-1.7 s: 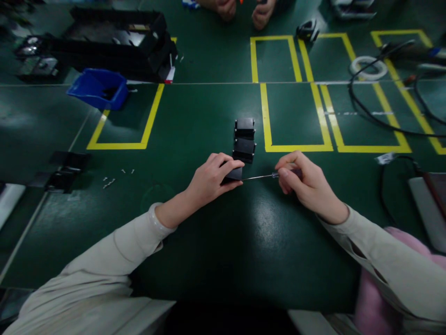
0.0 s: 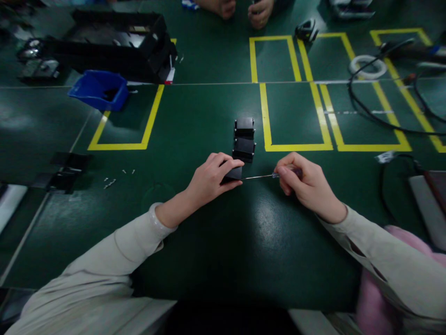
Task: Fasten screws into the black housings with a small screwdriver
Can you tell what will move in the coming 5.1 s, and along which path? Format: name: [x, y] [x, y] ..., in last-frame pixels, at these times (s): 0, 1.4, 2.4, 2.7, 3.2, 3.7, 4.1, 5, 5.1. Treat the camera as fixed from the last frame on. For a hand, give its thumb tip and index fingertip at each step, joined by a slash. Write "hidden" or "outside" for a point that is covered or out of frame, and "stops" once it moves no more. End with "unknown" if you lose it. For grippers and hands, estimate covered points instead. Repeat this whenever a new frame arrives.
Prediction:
right hand: [276, 168]/[279, 175] [275, 170]/[278, 171] [277, 170]/[275, 166] [276, 169]/[275, 168] [277, 171]/[276, 171] [279, 174]/[277, 178] [279, 170]/[279, 172] stops

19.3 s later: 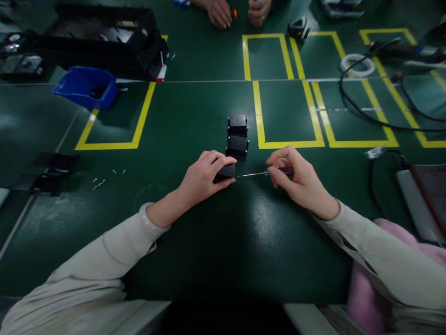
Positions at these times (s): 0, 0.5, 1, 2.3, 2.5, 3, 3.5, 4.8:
right hand: [268, 170]/[270, 166] [266, 172]/[272, 171] [268, 169]/[270, 171] [267, 171]/[261, 164] [266, 171]/[263, 173] [266, 171]/[259, 167] [268, 171]/[263, 164] [267, 171]/[269, 173]

